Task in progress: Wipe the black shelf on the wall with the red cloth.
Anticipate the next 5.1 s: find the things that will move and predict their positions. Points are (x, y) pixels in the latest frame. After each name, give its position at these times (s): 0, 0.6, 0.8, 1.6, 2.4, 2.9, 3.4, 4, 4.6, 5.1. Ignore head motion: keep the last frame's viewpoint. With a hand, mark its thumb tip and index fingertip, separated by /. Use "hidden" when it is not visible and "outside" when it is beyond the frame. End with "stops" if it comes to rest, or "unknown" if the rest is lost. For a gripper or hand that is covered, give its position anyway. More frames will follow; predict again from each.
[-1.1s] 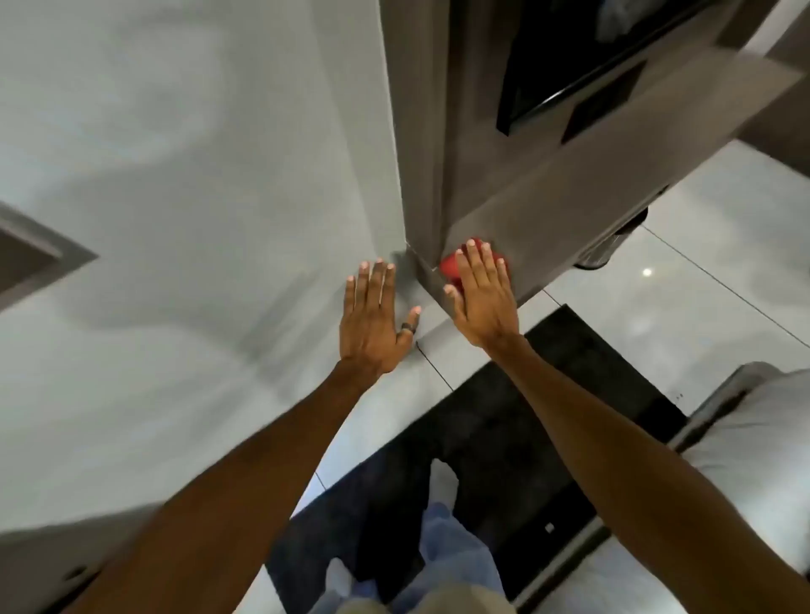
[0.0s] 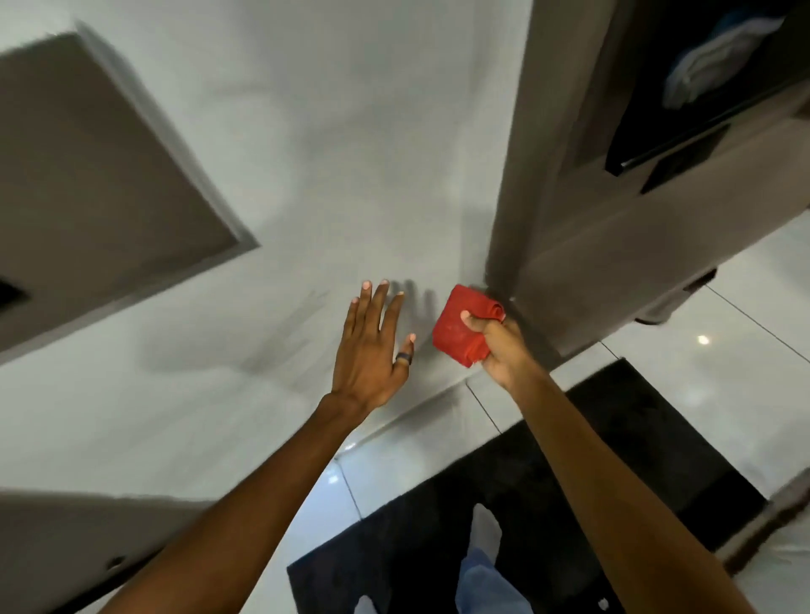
red cloth: (466, 325) outside outside outside outside outside outside outside (20, 301) outside
left hand: (411, 335)/(398, 293) outside outside outside outside outside outside outside outside outside
right hand: (459, 320)/(464, 308) outside outside outside outside outside outside outside (47, 320)/outside outside

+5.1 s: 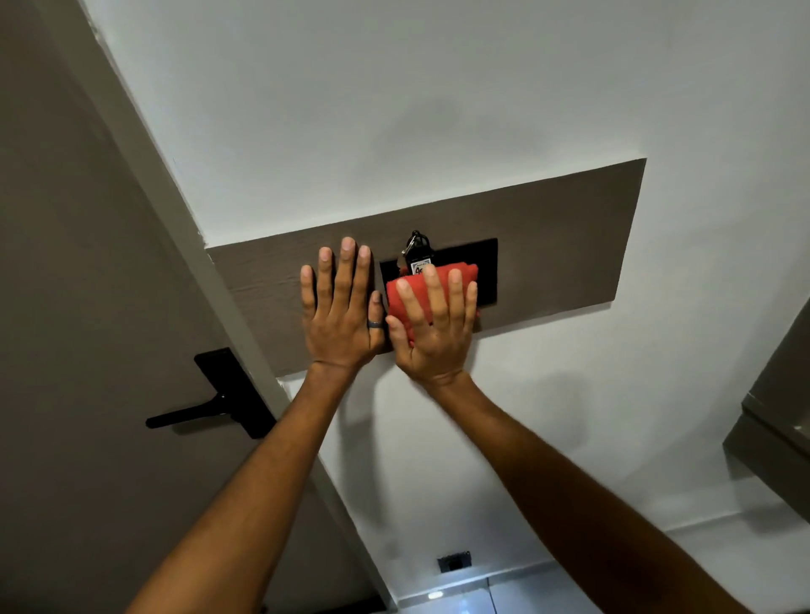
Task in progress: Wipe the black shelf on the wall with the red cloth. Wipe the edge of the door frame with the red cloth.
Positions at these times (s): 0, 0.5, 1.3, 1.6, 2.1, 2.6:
red cloth: (430, 295) (440, 286) (477, 268) (478, 264) (535, 383) (773, 450)
left hand: (369, 289)/(354, 244) (368, 289)/(353, 245) (369, 289)/(353, 247) (368, 289)/(352, 244) (477, 395)/(462, 355) (700, 428)/(681, 396)
right hand: (399, 307)/(413, 273) (409, 294)/(421, 258) (452, 279)/(454, 246) (452, 275)/(451, 242) (546, 362)/(541, 344) (785, 436)/(768, 425)

